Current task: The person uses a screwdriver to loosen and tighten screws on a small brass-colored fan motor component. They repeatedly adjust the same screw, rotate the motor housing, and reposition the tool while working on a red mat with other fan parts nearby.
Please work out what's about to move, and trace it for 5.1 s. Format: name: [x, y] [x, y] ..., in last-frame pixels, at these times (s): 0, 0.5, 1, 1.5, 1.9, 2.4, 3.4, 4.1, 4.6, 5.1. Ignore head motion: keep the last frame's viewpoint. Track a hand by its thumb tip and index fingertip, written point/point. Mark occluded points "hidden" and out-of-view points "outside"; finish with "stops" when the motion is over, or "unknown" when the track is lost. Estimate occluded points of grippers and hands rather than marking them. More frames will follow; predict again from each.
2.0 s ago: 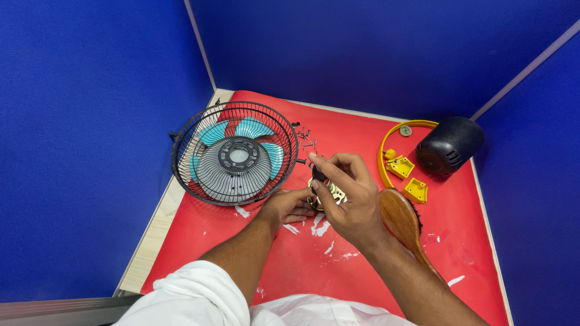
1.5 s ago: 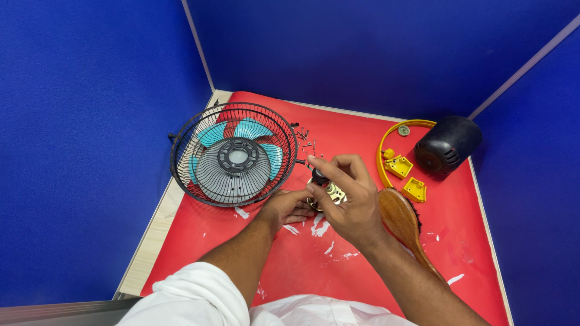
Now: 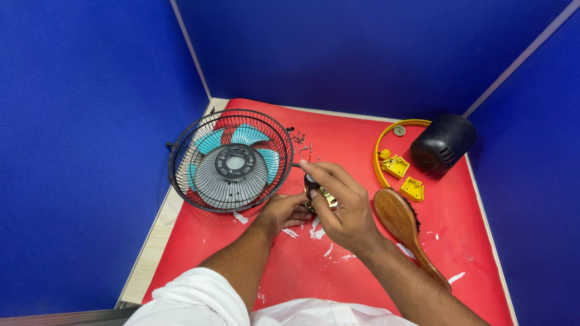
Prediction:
right hand: [316, 192]/[302, 164] [308, 196]/[298, 166] [308, 196]/[297, 168] [310, 197]/[300, 168] [309, 199]/[300, 170] [309, 200]/[298, 172] [309, 201]/[296, 175] [305, 200]/[297, 171] [308, 197]/[300, 169] [303, 203]/[303, 174]

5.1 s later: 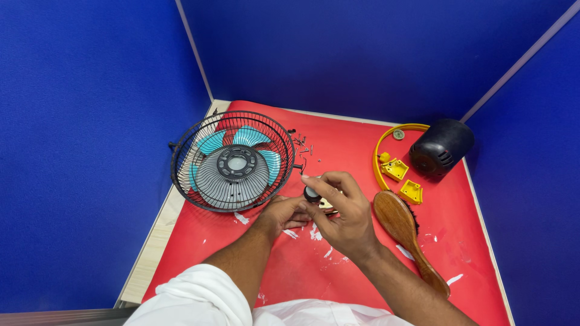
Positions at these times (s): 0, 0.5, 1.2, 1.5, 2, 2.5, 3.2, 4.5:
right hand: [305, 204]/[305, 176] [304, 199]/[300, 173] [315, 195]/[307, 168] [314, 193]/[312, 163] [308, 191]/[308, 163] stops

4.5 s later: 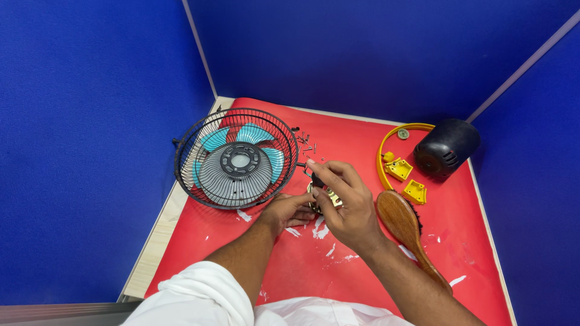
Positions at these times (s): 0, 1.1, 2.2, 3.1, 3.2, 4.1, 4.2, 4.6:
black-handled screwdriver: [317, 181] [317, 183] [324, 184] [330, 190] [328, 191] [324, 188] stops
right hand: [316, 191]/[310, 163] [315, 193]/[309, 165] [319, 194]/[318, 164] [327, 200]/[322, 170] [322, 202]/[319, 172] [314, 197]/[313, 170] [322, 196]/[319, 168] [325, 195]/[321, 168]

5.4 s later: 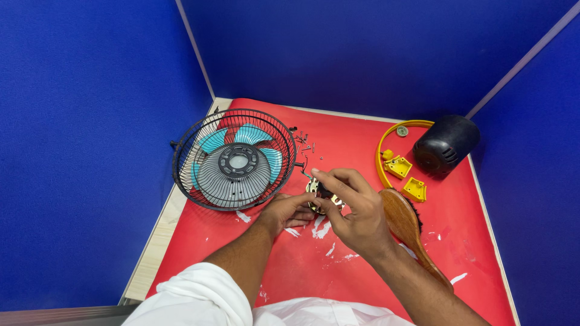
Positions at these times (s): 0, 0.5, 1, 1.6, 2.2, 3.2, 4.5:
black-handled screwdriver: [324, 190] [324, 189] [325, 184] [329, 181] [330, 181] [323, 184] [333, 179]
left hand: [315, 195]/[313, 205] [314, 195]/[313, 204] [315, 195]/[312, 204] [315, 196]/[313, 203] [315, 196]/[313, 203] [319, 190]/[322, 197] [316, 190]/[314, 193]
right hand: [322, 199]/[315, 169] [329, 200]/[315, 167] [329, 193]/[318, 159] [327, 192]/[326, 157] [322, 193]/[328, 157] [326, 194]/[315, 160] [327, 187]/[323, 165]

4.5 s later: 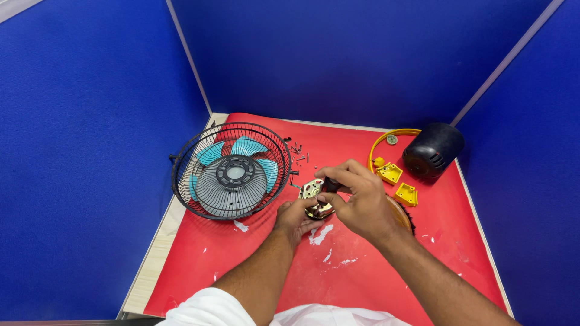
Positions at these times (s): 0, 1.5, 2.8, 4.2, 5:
left hand: [313, 199]/[310, 202] [309, 197]/[312, 200] [311, 193]/[312, 201] [315, 194]/[297, 196] [314, 193]/[298, 196]
right hand: [323, 194]/[319, 173] [310, 191]/[321, 166] [323, 192]/[329, 163] [330, 189]/[316, 162] [330, 189]/[335, 165]

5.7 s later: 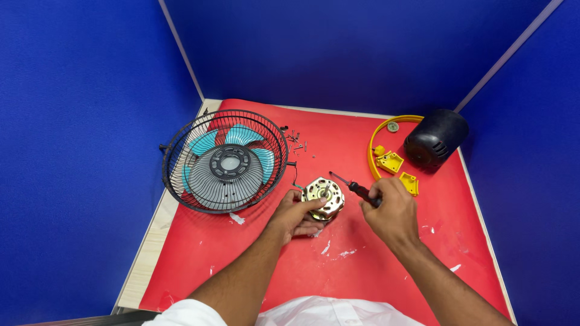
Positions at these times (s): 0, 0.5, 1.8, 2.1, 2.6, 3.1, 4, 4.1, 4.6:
black-handled screwdriver: [356, 188] [352, 211] stops
small metal screw: [314, 156] [314, 156] [305, 164] hidden hidden hidden hidden hidden hidden
left hand: [324, 200]/[307, 199] [311, 197]/[310, 200] [306, 197]/[308, 198] [306, 197]/[307, 200] [307, 200]/[308, 199] [306, 201]/[308, 197] [304, 193]/[306, 199] stops
right hand: [365, 202]/[374, 194] [357, 184]/[356, 184] [312, 161]/[309, 159] [312, 182]/[308, 180] [312, 183]/[309, 189] [313, 197]/[306, 200] [320, 157]/[317, 149] [316, 158]/[314, 151] [328, 159]/[326, 157]

